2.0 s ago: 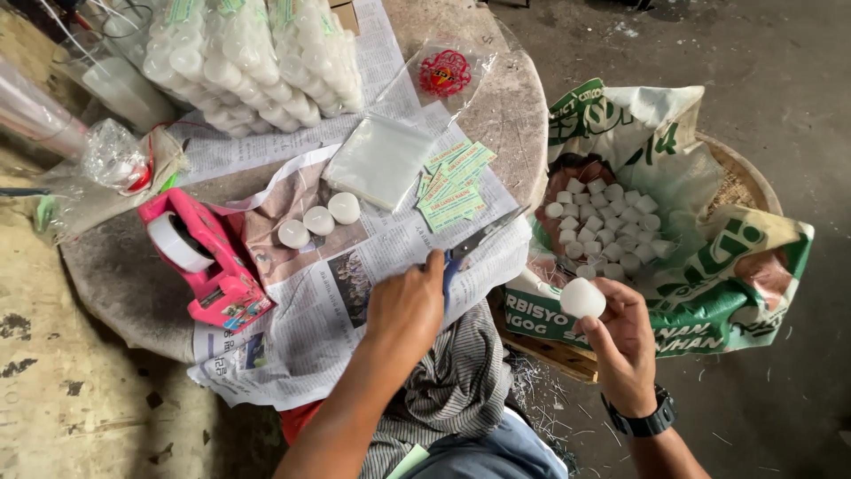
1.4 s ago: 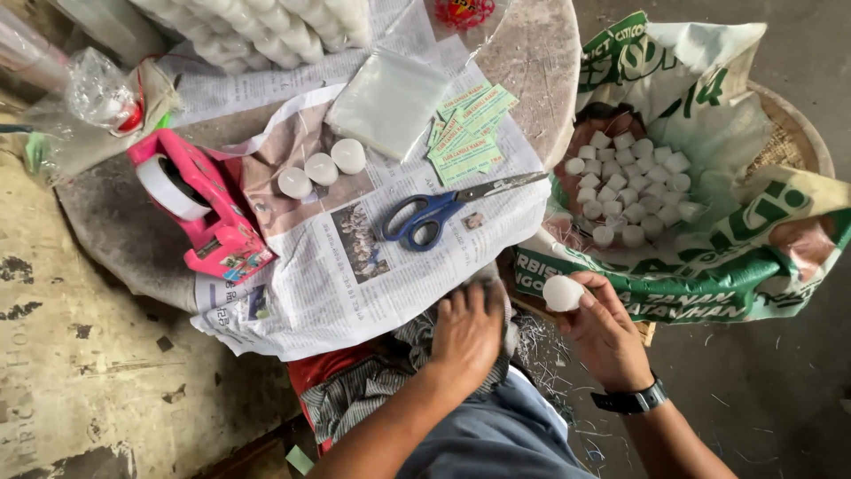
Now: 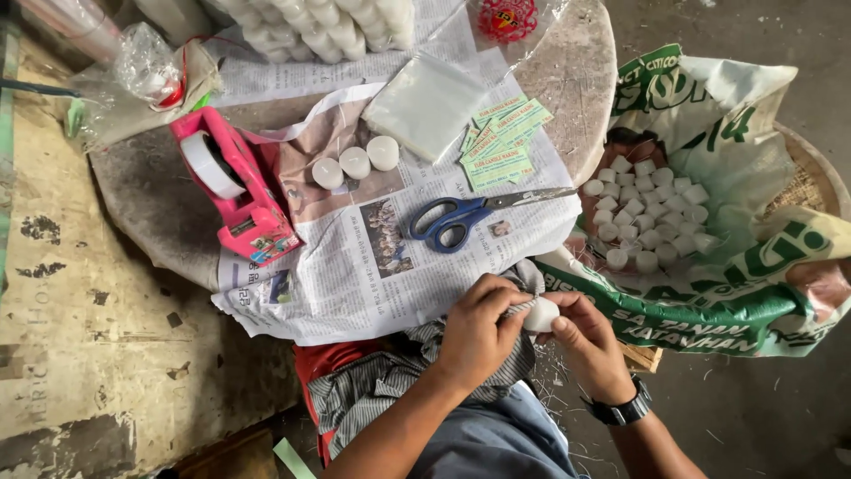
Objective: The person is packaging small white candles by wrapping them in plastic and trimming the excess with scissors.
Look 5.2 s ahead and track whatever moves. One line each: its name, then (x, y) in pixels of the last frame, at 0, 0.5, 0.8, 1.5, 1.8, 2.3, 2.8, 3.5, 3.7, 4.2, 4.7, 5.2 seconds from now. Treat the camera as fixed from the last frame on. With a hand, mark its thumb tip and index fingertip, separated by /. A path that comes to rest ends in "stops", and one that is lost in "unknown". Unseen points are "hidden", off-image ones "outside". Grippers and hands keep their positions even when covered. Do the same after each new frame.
gray striped cloth: (441, 349) (437, 353) (439, 352) (444, 345) (446, 345) (443, 347) (441, 347) (431, 362) (436, 358) (432, 358) (428, 368) (425, 364)
small white candle: (540, 315) (536, 313) (544, 305) (544, 312) (544, 314) (544, 319) hidden hidden hidden hidden (521, 342) (480, 261)
left hand: (522, 308)/(522, 298) (510, 307)/(511, 295) (525, 322)/(524, 312) (542, 347)/(553, 333) (527, 340)/(535, 328) (511, 333)/(524, 321) (520, 335)/(536, 311) (507, 317)/(509, 303) (543, 352)/(545, 338) (529, 341)/(528, 335) (496, 319)/(502, 315) (503, 375)/(508, 360)
right hand: (563, 320)/(546, 303) (548, 327)/(548, 301) (544, 323)/(556, 298) (555, 327)/(537, 303) (556, 324)/(538, 311) (562, 320)/(545, 311) (531, 338)/(535, 296) (521, 375)/(509, 350) (558, 338)/(550, 309) (526, 350)/(523, 302) (520, 369)/(545, 330) (464, 291)/(468, 249)

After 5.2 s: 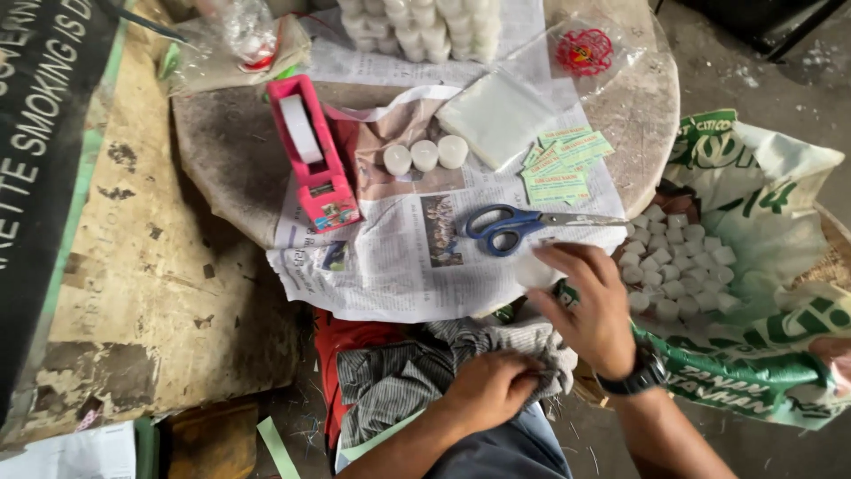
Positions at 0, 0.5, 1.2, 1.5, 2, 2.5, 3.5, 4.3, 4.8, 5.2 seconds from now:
gray striped cloth: (459, 357) (444, 355) (536, 368) stops
small white candle: (535, 267) (398, 186) stops
small white candle: (424, 154) (424, 154) (424, 154) (424, 154) (424, 154) (430, 178) stops
small white candle: (452, 152) (452, 152) (452, 152) (452, 152) (452, 152) (457, 148) (433, 152) stops
left hand: (538, 380)/(542, 368) (521, 376)/(528, 361) (690, 402)/(710, 300) (545, 209)/(538, 148) (420, 218)/(412, 202) (380, 250)/(387, 248) (443, 229)/(419, 189) (745, 380)/(759, 301) (611, 288)/(602, 256) (596, 271)/(593, 246)
right hand: (526, 288)/(538, 250) (406, 202)/(404, 157) (578, 387)/(562, 391) (587, 360)/(526, 300) (466, 179)/(467, 149) (415, 190)/(416, 146) (441, 197)/(453, 146) unknown

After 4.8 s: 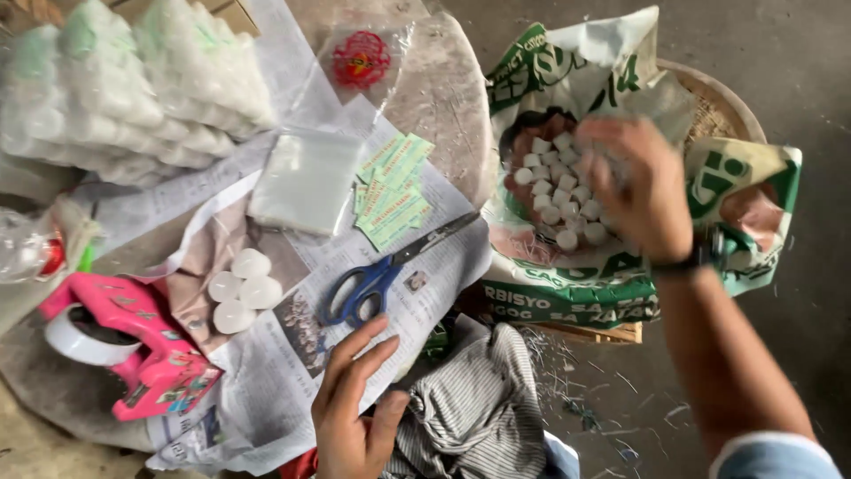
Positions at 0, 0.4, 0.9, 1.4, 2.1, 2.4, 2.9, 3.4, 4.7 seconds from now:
blue-handled scissors: (388, 267) (388, 267) (388, 267) (388, 267) (401, 323) (460, 394) (518, 369) (521, 360) (513, 380)
small white candle: hidden hidden (548, 206) (612, 213) (621, 282) (626, 325) (578, 333) (563, 337) (572, 338)
left hand: (394, 393)/(391, 340) (398, 354)/(393, 318) (409, 395)/(405, 363) (379, 402)/(366, 396) (414, 383)/(402, 339) (492, 454)/(477, 399) (534, 448)/(507, 378) (538, 430)/(516, 370) (505, 439)/(487, 409)
right hand: (583, 161)/(580, 142) (558, 231)/(544, 219) (545, 214)/(555, 200) (614, 220)/(629, 202) (646, 288)/(606, 268) (653, 331)/(620, 305) (595, 339)/(582, 324) (574, 348)/(566, 328) (565, 362)/(591, 329)

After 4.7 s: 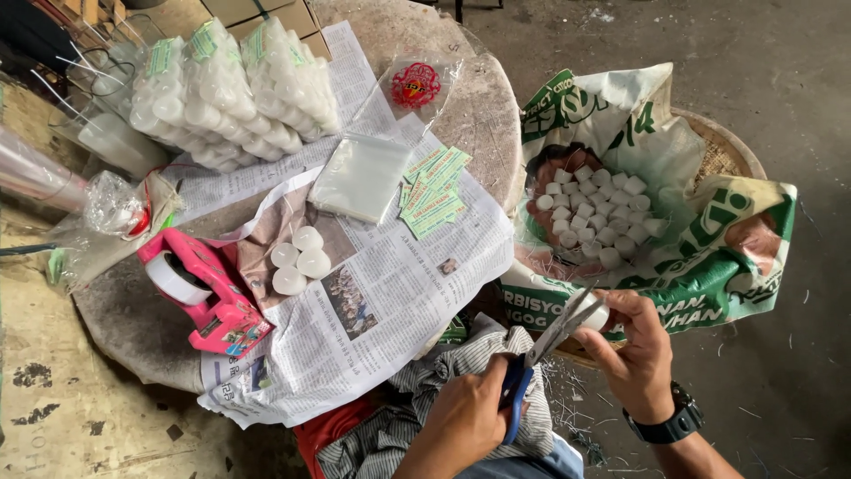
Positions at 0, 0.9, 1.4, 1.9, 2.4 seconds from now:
blue-handled scissors: (532, 358) (526, 361) (533, 352) (533, 355) (485, 313)
small white candle: (588, 311) (591, 291) (585, 303) (589, 301) (596, 293)
left hand: (522, 401)/(508, 376) (522, 402)/(508, 371) (525, 393)/(514, 366) (528, 398)/(515, 369) (488, 354)/(472, 321)
right hand: (580, 331)/(605, 304) (604, 307)/(599, 271) (590, 321)/(592, 290) (585, 320)/(602, 297) (590, 313)/(614, 292)

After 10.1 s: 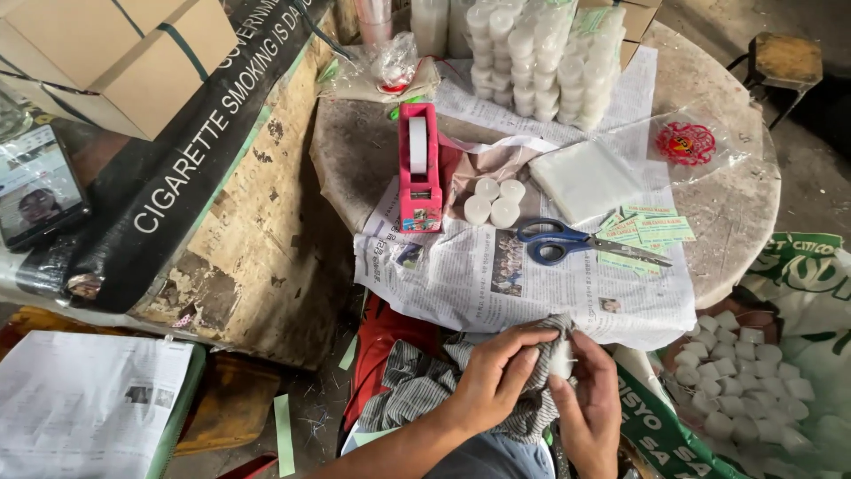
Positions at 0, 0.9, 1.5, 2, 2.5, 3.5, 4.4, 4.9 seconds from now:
blue-handled scissors: (581, 242) (581, 242) (581, 242) (581, 242) (581, 242) hidden (616, 220) (645, 218)
gray striped cloth: (485, 383) (415, 373) stops
small white candle: (561, 359) (486, 232) stops
plastic-wrapped pack of candles: (495, 13) (495, 13) (495, 13) (495, 13) (495, 13) outside (533, 223) (547, 250)
left hand: (536, 351)/(554, 332) (521, 370)/(522, 322) (589, 355)/(597, 277) (484, 91)/(484, 52) outside/(463, 12) outside (526, 232)/(501, 219) (540, 280)/(534, 256)
right hand: (559, 375)/(577, 333) (527, 255)/(535, 207) unknown

